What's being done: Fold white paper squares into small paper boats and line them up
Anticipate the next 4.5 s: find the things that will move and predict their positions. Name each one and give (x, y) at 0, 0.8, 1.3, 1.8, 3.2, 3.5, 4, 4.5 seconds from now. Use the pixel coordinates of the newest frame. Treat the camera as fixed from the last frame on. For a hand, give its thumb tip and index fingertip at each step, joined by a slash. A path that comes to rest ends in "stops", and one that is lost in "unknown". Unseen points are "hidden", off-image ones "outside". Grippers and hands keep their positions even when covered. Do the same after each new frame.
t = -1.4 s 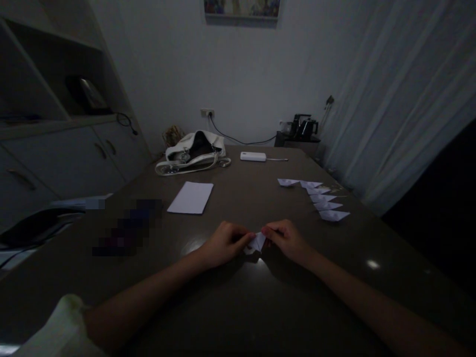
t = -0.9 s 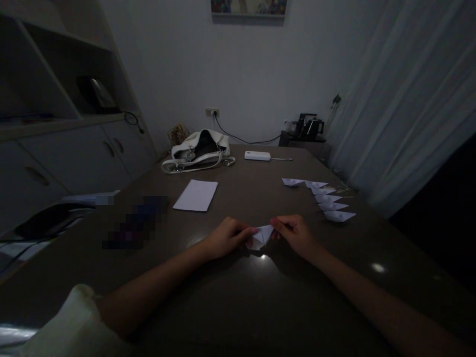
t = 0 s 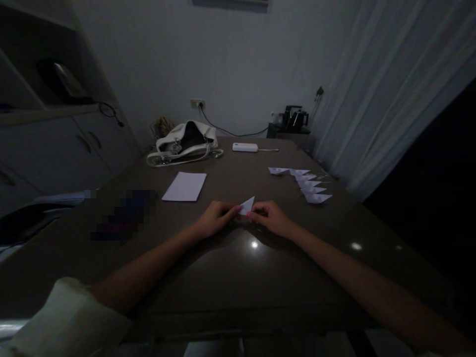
white folded paper boat: (247, 207) (242, 209) (243, 206) (240, 211) (236, 199) (238, 197) (234, 203) (233, 201)
left hand: (242, 207)/(238, 221) (240, 206)/(236, 216) (238, 209)/(230, 223) (241, 215)/(238, 224) (236, 205)/(235, 217) (232, 203)/(229, 217) (233, 203)/(239, 197) (233, 204)/(238, 196)
right hand: (247, 214)/(251, 222) (244, 218)/(248, 223) (244, 213)/(246, 219) (242, 219)/(246, 227) (233, 204)/(234, 211) (234, 200)/(236, 208) (233, 205)/(235, 205) (233, 200)/(243, 199)

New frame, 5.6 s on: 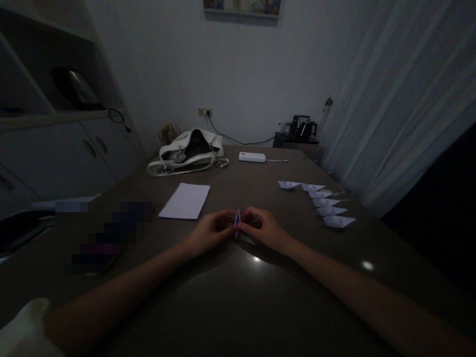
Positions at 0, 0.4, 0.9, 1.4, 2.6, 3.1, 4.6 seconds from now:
left hand: (240, 230)/(244, 216) (238, 227)/(241, 215) (237, 222)/(239, 213) (236, 223)/(239, 214) (239, 221)/(237, 220) (239, 226)/(237, 214) (236, 215)/(231, 219)
right hand: (238, 226)/(241, 223) (239, 224)/(241, 222) (241, 221)/(239, 214) (242, 221)/(236, 216) (241, 226)/(233, 229) (238, 233)/(244, 228) (238, 236)/(241, 237)

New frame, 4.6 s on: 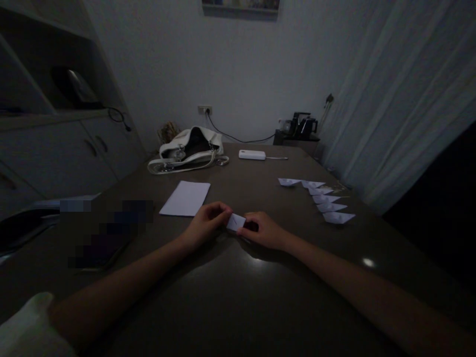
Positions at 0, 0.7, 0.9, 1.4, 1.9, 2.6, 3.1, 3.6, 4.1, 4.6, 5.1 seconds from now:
left hand: (235, 212)/(231, 216) (234, 212)/(229, 217) (233, 212)/(229, 217) (233, 212)/(229, 217) (233, 210)/(228, 216) (239, 217)/(235, 221) (234, 212)/(230, 217) (236, 218)/(234, 222) (237, 220)/(238, 221) (238, 223)/(238, 227) (239, 222)/(234, 232)
right hand: (238, 233)/(241, 234) (238, 233)/(242, 235) (239, 233)/(243, 235) (239, 233)/(244, 235) (239, 233)/(244, 235) (237, 230)/(241, 233) (239, 225)/(241, 227) (241, 226)/(244, 229) (240, 217)/(240, 219) (238, 221)/(241, 223) (238, 221)/(241, 226)

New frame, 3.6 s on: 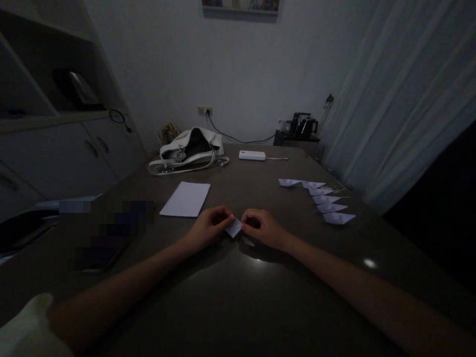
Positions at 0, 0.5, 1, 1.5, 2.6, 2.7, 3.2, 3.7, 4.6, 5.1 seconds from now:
white folded paper boat: (234, 227) (240, 225) (240, 230) (236, 222) (238, 218) (237, 218) (240, 214) (237, 219) (239, 227) (238, 224)
left hand: (236, 218)/(233, 222) (237, 220)/(238, 222) (238, 223)/(238, 228) (239, 223)/(234, 233) (240, 222)/(240, 229) (239, 221)/(240, 228) (240, 229)/(241, 209) (236, 223)/(236, 223) (237, 224)/(239, 222) (234, 216)/(235, 218)
right hand: (241, 226)/(244, 229) (240, 218)/(240, 220) (238, 222)/(241, 224) (238, 221)/(241, 227) (237, 226)/(241, 233) (240, 219)/(240, 232) (245, 211)/(245, 228) (240, 221)/(239, 217) (241, 222)/(241, 223) (246, 219)/(247, 220)

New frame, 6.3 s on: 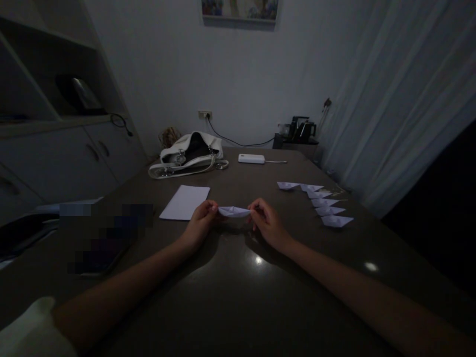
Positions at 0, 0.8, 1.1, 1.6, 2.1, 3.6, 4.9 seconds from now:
white folded paper boat: (234, 211) (238, 219) (237, 218) (234, 223) (236, 222) (239, 221) (236, 219)
left hand: (222, 206)/(217, 209) (235, 227)/(233, 226) (234, 224)/(230, 226) (236, 228)/(230, 220) (236, 225)/(231, 228) (238, 228)/(232, 229) (237, 229)/(236, 226)
right hand: (250, 210)/(251, 212) (246, 215)/(249, 217) (247, 215)/(250, 217) (237, 228)/(238, 231) (239, 222)/(242, 229) (238, 226)/(241, 228) (238, 226)/(236, 218)

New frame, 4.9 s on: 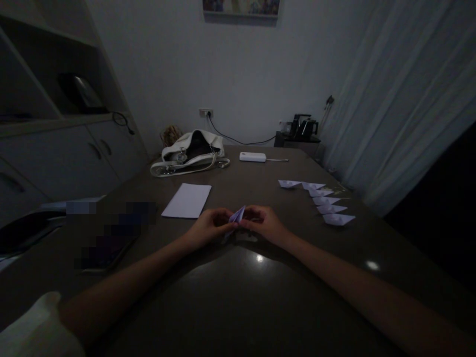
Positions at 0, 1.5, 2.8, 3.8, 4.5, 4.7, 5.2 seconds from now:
white folded paper boat: (237, 217) (235, 222) (237, 223) (235, 231) (236, 226) (238, 219) (234, 217)
left hand: (239, 227)/(237, 223) (240, 232)/(235, 225) (239, 235)/(233, 225) (237, 227)/(233, 232) (237, 222)/(235, 223) (238, 224)/(232, 214) (234, 220)/(236, 215)
right hand: (239, 223)/(237, 216) (237, 230)/(237, 221) (239, 233)/(238, 223) (241, 236)/(238, 226) (240, 228)/(239, 221) (241, 218)/(242, 218) (245, 214)/(245, 221)

